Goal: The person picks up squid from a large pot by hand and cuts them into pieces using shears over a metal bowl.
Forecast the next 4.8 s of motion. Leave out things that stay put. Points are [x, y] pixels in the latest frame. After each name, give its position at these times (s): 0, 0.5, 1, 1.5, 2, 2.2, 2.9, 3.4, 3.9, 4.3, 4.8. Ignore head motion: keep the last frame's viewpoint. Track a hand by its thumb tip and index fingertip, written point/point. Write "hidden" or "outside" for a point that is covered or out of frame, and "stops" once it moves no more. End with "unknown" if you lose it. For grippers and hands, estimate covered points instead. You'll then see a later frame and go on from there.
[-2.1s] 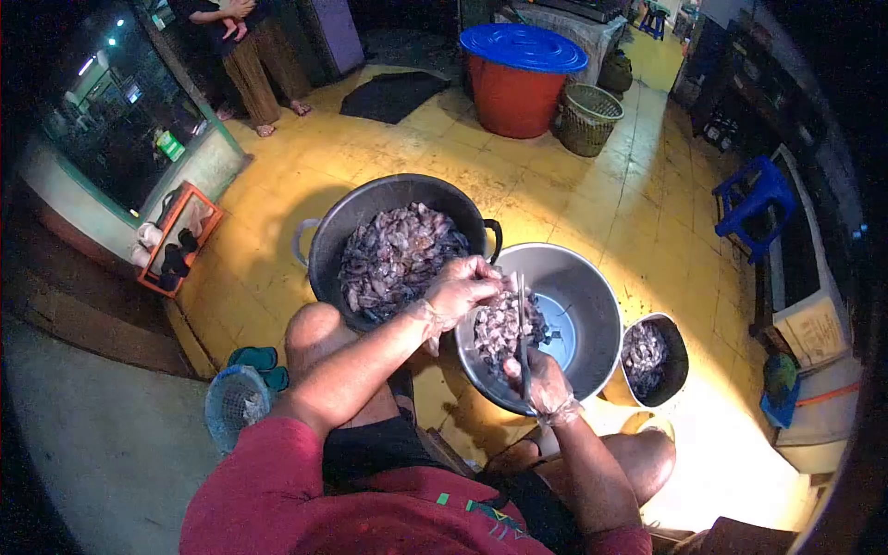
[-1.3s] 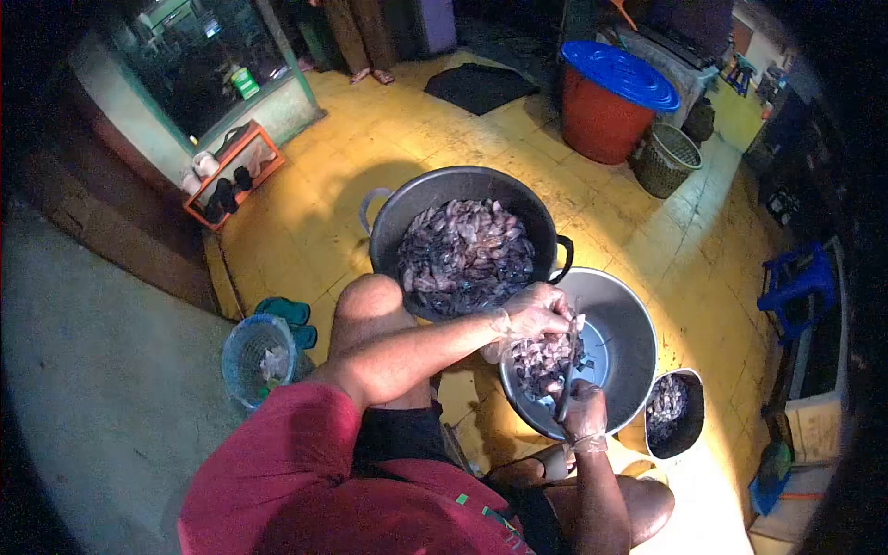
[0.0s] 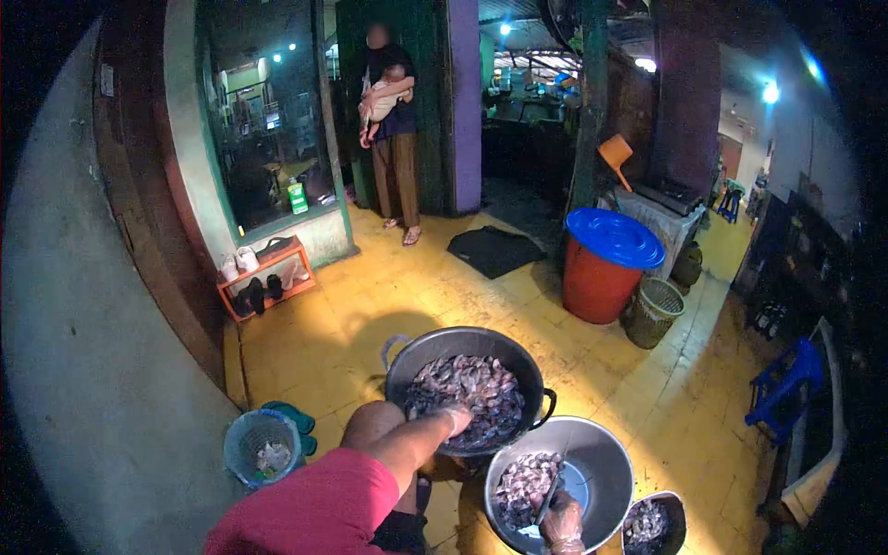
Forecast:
small purple squid: hidden [510, 413] [551, 432] [551, 425] [548, 441] [547, 445] [543, 450] [542, 434] [547, 445] stops
left hand: [456, 424]/[459, 419] [508, 415]/[496, 415] [547, 436]/[554, 437] [550, 428]/[559, 425] [542, 440]/[542, 445] [542, 444]/[542, 446] [545, 455]/[548, 450] [548, 437]/[548, 432] [544, 446]/[541, 439] [543, 444]/[539, 440] [541, 438]/[542, 435]
right hand: [532, 500]/[548, 500] [533, 498]/[547, 498] [541, 491]/[543, 496] [532, 495]/[534, 503] [527, 497]/[535, 499] [523, 499]/[534, 497] [522, 504]/[532, 505] [535, 492]/[545, 488] [523, 498]/[527, 496] [520, 501]/[534, 505] [528, 496]/[536, 502]

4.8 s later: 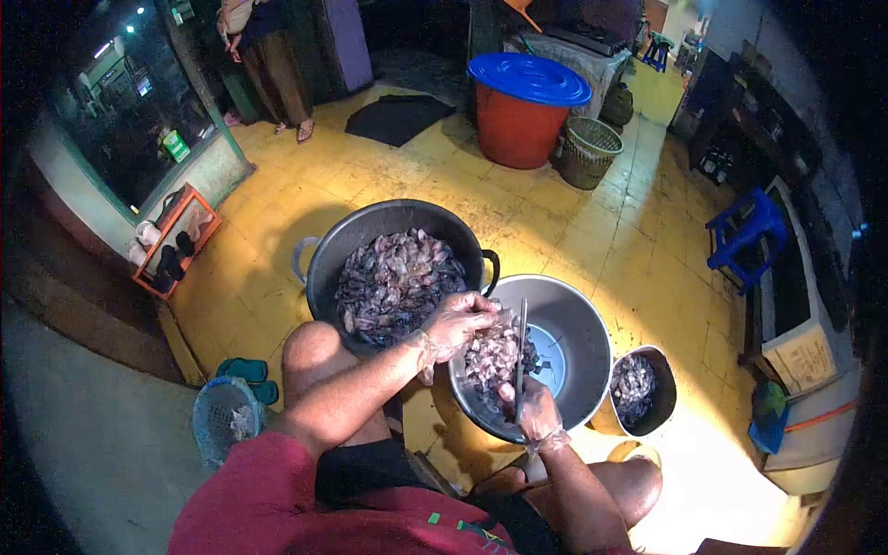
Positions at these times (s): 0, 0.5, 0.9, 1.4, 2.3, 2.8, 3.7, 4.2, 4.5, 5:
metal shears: [520, 361] [509, 370] [511, 374] [549, 355] [531, 355] [530, 357] [514, 368] [526, 375] [517, 374] [517, 358]
small purple squid: [502, 316] [506, 325] [508, 331] [521, 370] hidden hidden hidden hidden hidden hidden
small purple squid: hidden hidden hidden hidden hidden [440, 244] [505, 317] [512, 328] [512, 320] [509, 321]
left hand: [492, 317]/[492, 312] [497, 329]/[494, 324] [504, 335]/[497, 333] [508, 382]/[517, 378] [407, 268]/[409, 268] [447, 247]/[444, 253] [508, 324]/[504, 316] [508, 330]/[508, 323] [501, 319]/[504, 313] [505, 321]/[501, 316]
right hand: [497, 389]/[509, 391] [491, 397]/[509, 392] [495, 403]/[507, 399] [531, 371]/[539, 385] [508, 386]/[521, 380] [514, 386]/[524, 379] [494, 401]/[507, 389] [505, 393]/[503, 382] [501, 393]/[515, 382] [497, 396]/[509, 392]

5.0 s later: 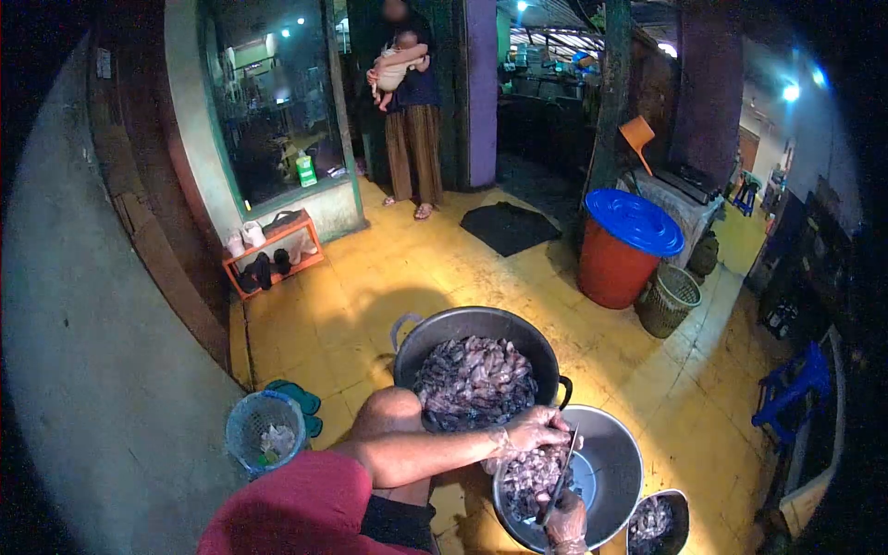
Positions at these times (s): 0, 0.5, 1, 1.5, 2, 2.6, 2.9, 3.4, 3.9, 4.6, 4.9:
metal shears: [565, 472] [565, 474] [579, 474] [559, 478] [559, 477] [564, 476] [562, 477] [564, 480] [565, 481] [566, 479] [599, 473]
small purple squid: [570, 438] [570, 443] [569, 442] [568, 432] [571, 439] [574, 444] [571, 443] [573, 434] [569, 440] [557, 464] hidden
left hand: [567, 437]/[565, 433] [568, 447]/[564, 443] [569, 443]/[572, 440] [566, 431]/[569, 425] [569, 442]/[571, 435] [566, 443]/[561, 438] [564, 440]/[559, 436] [564, 434]/[567, 430] [565, 444]/[562, 440] [558, 474]/[558, 469] [547, 491]/[560, 488]
right hand: [537, 499]/[546, 499] [541, 497]/[549, 499] [557, 490]/[556, 500] [536, 495]/[546, 493] [537, 493]/[547, 499] [539, 492]/[546, 497] [541, 493]/[547, 500] [544, 492]/[547, 498] [537, 502]/[543, 499] [549, 496]/[552, 504] [573, 484]/[574, 493]

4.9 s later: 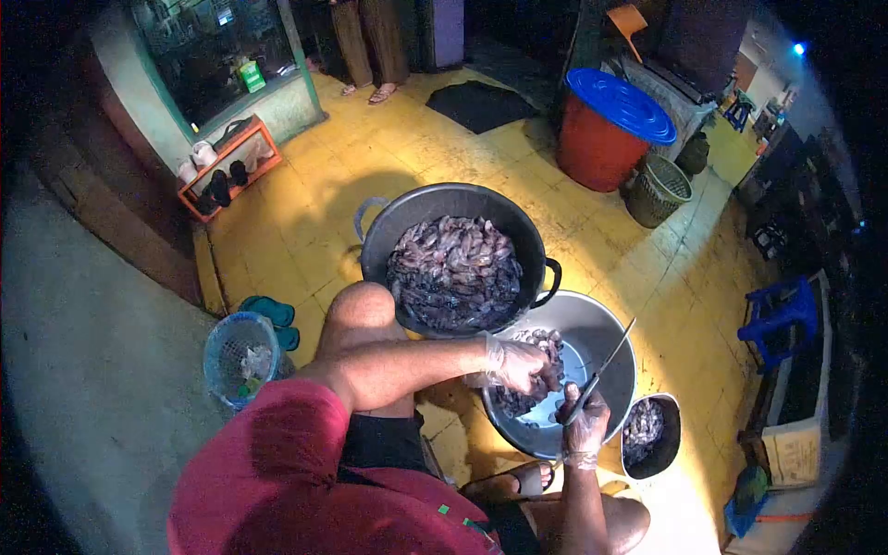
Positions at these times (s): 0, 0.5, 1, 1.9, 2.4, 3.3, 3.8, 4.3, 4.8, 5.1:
metal shears: [597, 376] [582, 369] [578, 372] [564, 373] [573, 373] [568, 375] [558, 378] [569, 378] stops
small purple squid: hidden hidden [484, 232] [570, 334] [571, 334] [568, 335] [570, 337] [565, 349] hidden hidden
left hand: [541, 395]/[555, 391] [475, 241]/[476, 226] [492, 219]/[492, 229] [566, 334]/[561, 325] [565, 332]/[562, 323] [561, 337]/[562, 333] [564, 337]/[563, 331] [560, 358]/[558, 349] [470, 273]/[483, 261] [465, 277]/[471, 269]
right hand: [569, 388]/[570, 397] [551, 394]/[557, 404] [548, 396]/[558, 399] [541, 396]/[541, 398] [544, 395]/[545, 400] [542, 395]/[549, 402] [536, 399]/[542, 403] [540, 398]/[546, 411] [554, 393]/[560, 406] [548, 395]/[562, 401]

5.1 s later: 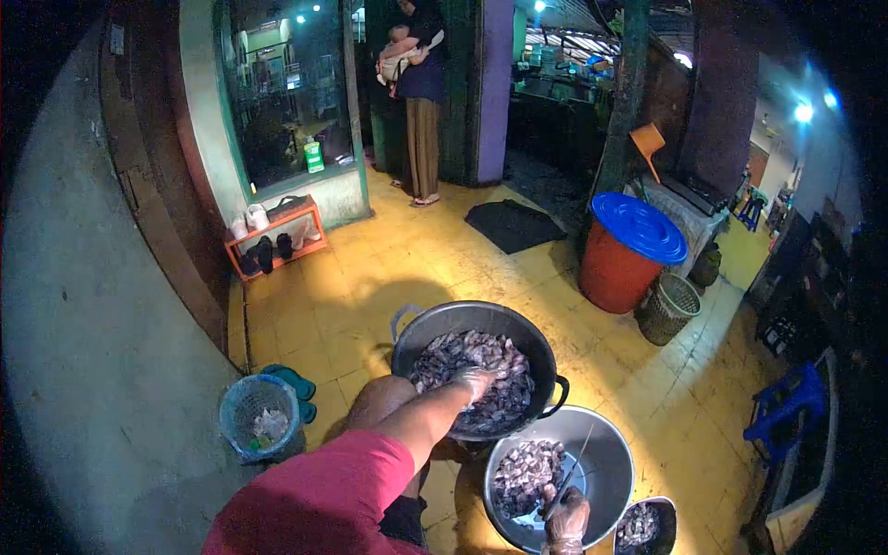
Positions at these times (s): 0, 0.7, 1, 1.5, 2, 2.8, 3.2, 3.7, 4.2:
small purple squid: hidden [576, 431] [577, 441] [571, 446] [570, 443] [571, 433] [569, 441] [562, 455] hidden
left hand: [482, 387]/[489, 380] [570, 429]/[568, 421] [571, 438]/[569, 430] [561, 446]/[561, 441] [565, 438]/[562, 432] [565, 433]/[564, 428] [563, 443]/[559, 437] [558, 461]/[553, 454] [533, 429]/[538, 429]
right hand: [545, 491]/[558, 498] [541, 490]/[539, 488] [541, 489]/[541, 493] [536, 492]/[540, 496] [534, 492]/[536, 489] [544, 489]/[544, 495] [531, 493]/[537, 499] [536, 493]/[543, 505] [555, 485]/[556, 496]

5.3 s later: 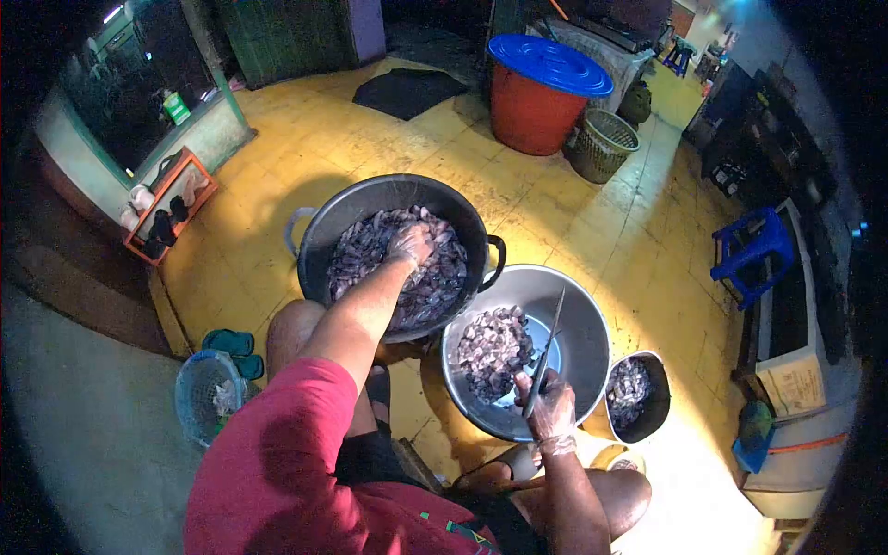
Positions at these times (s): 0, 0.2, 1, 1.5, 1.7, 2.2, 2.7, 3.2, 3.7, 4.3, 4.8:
metal shears: [544, 357] [543, 352] [579, 350] [647, 347] [647, 343] [638, 357] [641, 344] [608, 340] [519, 376] [509, 373] [555, 337]
small purple squid: hidden hidden hidden hidden hidden hidden hidden [531, 345] [516, 309] [512, 320] hidden
left hand: [433, 237]/[431, 230] [428, 238]/[428, 233] [504, 308]/[512, 300] [484, 388]/[484, 383] [480, 390]/[481, 386] [472, 386]/[472, 380] [489, 390]/[487, 388] [543, 334]/[539, 327] [507, 315]/[515, 304] [506, 328]/[499, 322] [504, 366]/[515, 359]
right hand: [517, 378]/[528, 383] [515, 376]/[527, 385] [552, 372]/[542, 385] [618, 363]/[602, 376] [626, 354]/[611, 368] [611, 370]/[598, 379] [614, 357]/[603, 371] [579, 362]/[575, 373] [492, 401]/[497, 397] [483, 398]/[496, 398] [529, 350]/[531, 361]

